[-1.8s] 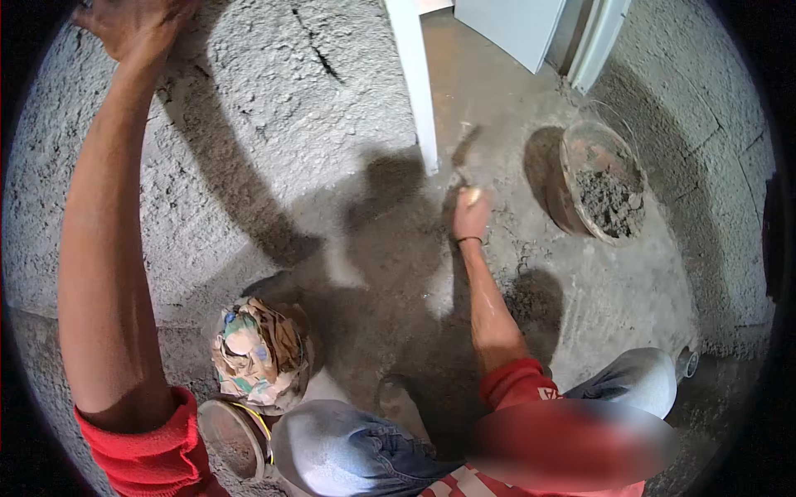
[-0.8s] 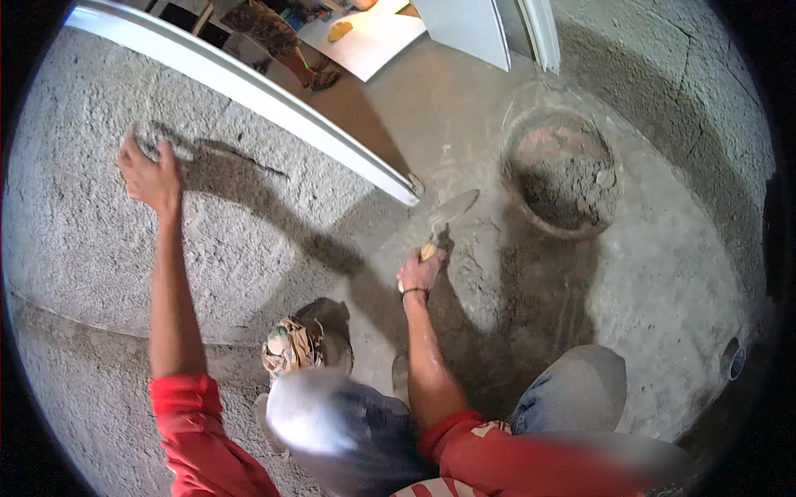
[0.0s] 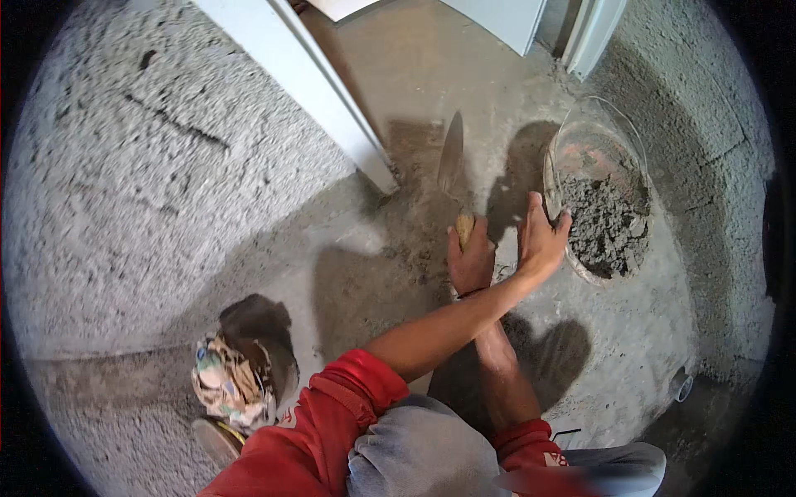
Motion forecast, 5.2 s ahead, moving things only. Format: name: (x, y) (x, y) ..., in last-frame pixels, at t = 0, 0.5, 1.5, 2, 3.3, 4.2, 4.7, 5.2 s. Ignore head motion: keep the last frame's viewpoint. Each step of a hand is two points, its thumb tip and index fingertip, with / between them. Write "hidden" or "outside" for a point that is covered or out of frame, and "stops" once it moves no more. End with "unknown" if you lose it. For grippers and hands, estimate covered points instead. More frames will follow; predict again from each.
pointed trowel with wooden handle: (455, 176) (426, 190) (437, 221) (427, 241) (498, 255) (480, 305) (554, 253) (660, 215)
left hand: (564, 212)/(547, 203) (569, 242)/(564, 237) (570, 240)/(564, 233) (568, 239)/(565, 234) (567, 223)/(560, 215) (477, 283)/(475, 241) (578, 234)/(561, 163) (530, 201)/(521, 179)
right hand: (452, 229)/(471, 220) (434, 232)/(450, 225) (401, 273)/(418, 270) (411, 293)/(434, 289) (506, 289)/(512, 280) (471, 336)/(469, 344) (543, 310)/(542, 309) (679, 272)/(688, 269)

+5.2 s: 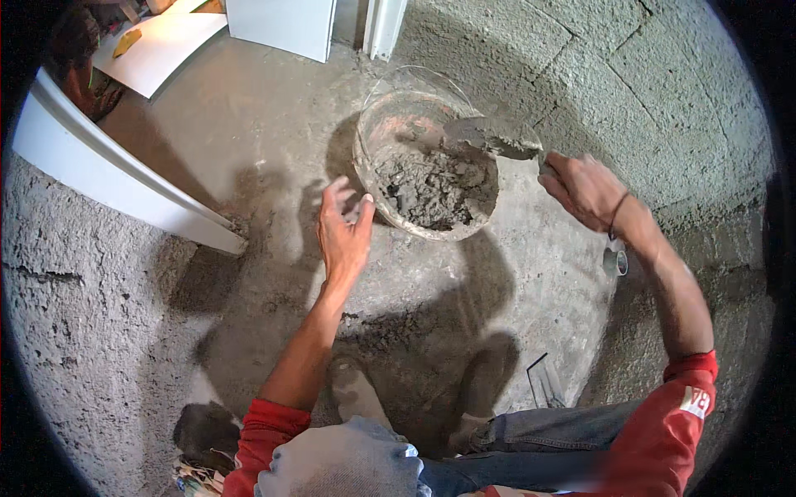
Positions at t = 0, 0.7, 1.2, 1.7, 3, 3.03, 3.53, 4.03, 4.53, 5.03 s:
pointed trowel with wooden handle: (500, 143) (466, 223) (470, 184) (532, 273) (371, 208) (366, 192) (337, 251) (337, 275) (380, 285) (379, 290)
left hand: (365, 197)/(348, 181) (407, 208)/(399, 210) (386, 201)/(387, 204) (356, 207)/(342, 195) (311, 282)/(289, 258) (317, 282)/(297, 257) (283, 326)/(264, 310) (333, 402)/(308, 379) (374, 467)/(358, 452) (279, 439)/(265, 407)
right hand: (545, 181)/(554, 174) (480, 216)/(489, 234) (512, 226)/(509, 206) (577, 303)/(577, 285) (395, 240)/(388, 224) (386, 218)/(384, 202) (381, 231)/(363, 227) (374, 261)/(369, 248) (408, 320)/(402, 301) (396, 323)/(401, 323)

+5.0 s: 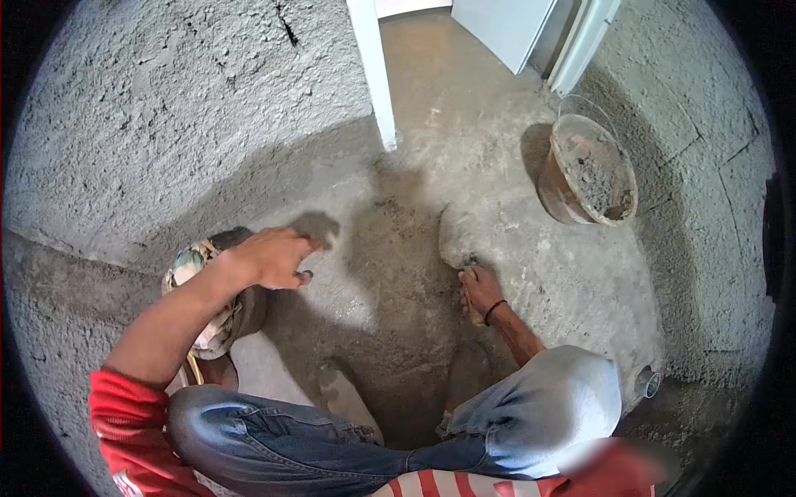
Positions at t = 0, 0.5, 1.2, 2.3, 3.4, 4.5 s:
pointed trowel with wooden handle: (460, 246) (477, 274) (380, 239) (486, 165) (488, 281) (491, 228)
left hand: (302, 275)/(316, 247) (340, 297)/(346, 284) (323, 313)/(326, 305) (341, 326)/(349, 310) (221, 238)/(220, 235) (467, 272)/(469, 242)
right hand: (455, 279)/(456, 286) (474, 308)/(478, 315) (386, 266)/(388, 273) (505, 180)/(497, 168) (513, 308)/(511, 294) (519, 257)/(514, 242)

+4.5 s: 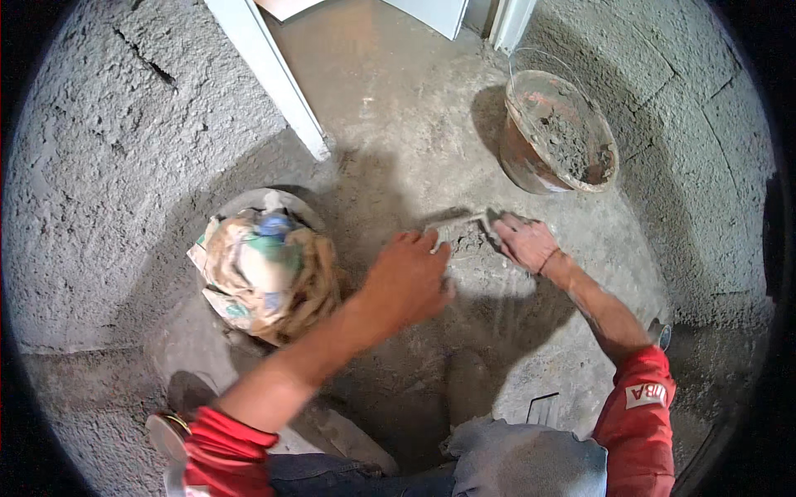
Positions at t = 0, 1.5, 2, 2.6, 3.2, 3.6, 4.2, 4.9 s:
pointed trowel with wooden handle: (466, 220) (608, 205) (583, 304) (633, 392) (579, 318) (577, 311) (586, 315) (586, 315)
rectangular steel finishing trowel: (544, 410) (544, 410) (544, 410) (544, 410) (544, 410) (544, 410) (544, 410) (623, 408)
left hand: (446, 286)/(442, 251) (533, 164)/(517, 122) (425, 243)/(412, 220) (400, 329)/(428, 295) (385, 363)/(412, 341) (383, 366)/(408, 341) (472, 293)/(496, 274) (537, 271)/(551, 264)
right hand: (504, 246)/(495, 231) (605, 261)/(612, 244) (557, 338)/(549, 344) (602, 408)/(618, 403) (548, 357)/(549, 354) (551, 348)/(559, 343) (539, 431)/(545, 421) (594, 402)/(589, 411)

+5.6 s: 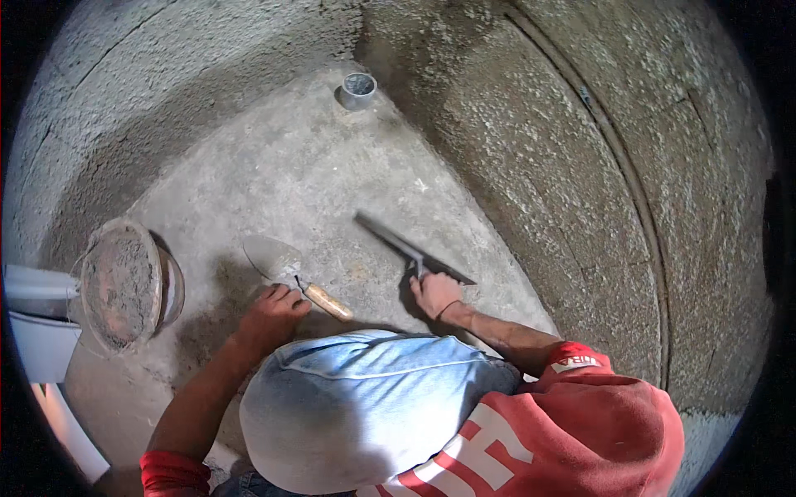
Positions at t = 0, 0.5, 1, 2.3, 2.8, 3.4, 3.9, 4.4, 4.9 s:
pointed trowel with wooden handle: (286, 268) (294, 272) (299, 272) (233, 332) (223, 349) (238, 347) (224, 312) (232, 340) (234, 338)
rectangular steel finishing trowel: (415, 251) (496, 231) (469, 274) (388, 262) (408, 266) (370, 205) (410, 149) (373, 131) (334, 96)
left hand: (295, 319)/(301, 308) (302, 311)/(310, 299) (302, 305)/(310, 289) (237, 322)/(231, 321) (232, 321)/(228, 330) (247, 324)/(242, 329) (239, 290)/(233, 297) (233, 326)/(229, 328) (237, 328)/(233, 328)
right hand: (421, 278)/(434, 281) (487, 253)/(494, 259) (470, 294)/(479, 300) (408, 296)/(417, 291) (434, 273)/(450, 266) (371, 233)/(389, 234) (397, 178)/(410, 180) (358, 164)/(373, 168) (310, 128)/(322, 129)

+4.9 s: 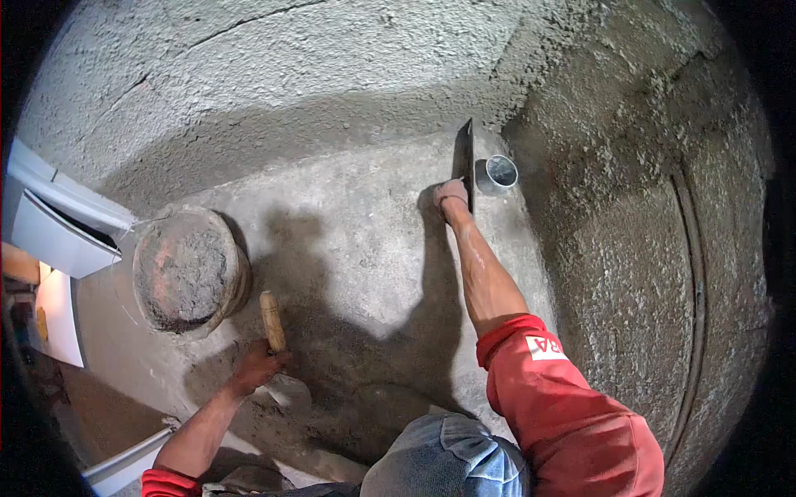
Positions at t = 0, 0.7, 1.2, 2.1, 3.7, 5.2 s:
pointed trowel with wooden handle: (281, 370) (287, 375) (283, 379) (277, 391) (229, 408) outside
rectangular steel finishing trowel: (466, 168) (381, 221) (362, 251) (339, 281) (388, 315) (342, 469)
left hand: (285, 356)/(280, 351) (289, 362)/(283, 361) (289, 362)/(283, 361) (281, 370)/(277, 374) (256, 405)/(263, 393) outside
right hand: (431, 188)/(441, 193) (375, 244)/(391, 246) (379, 278)/(388, 271) (363, 293)/(368, 280) (408, 322)/(418, 313) (338, 465)/(331, 452)

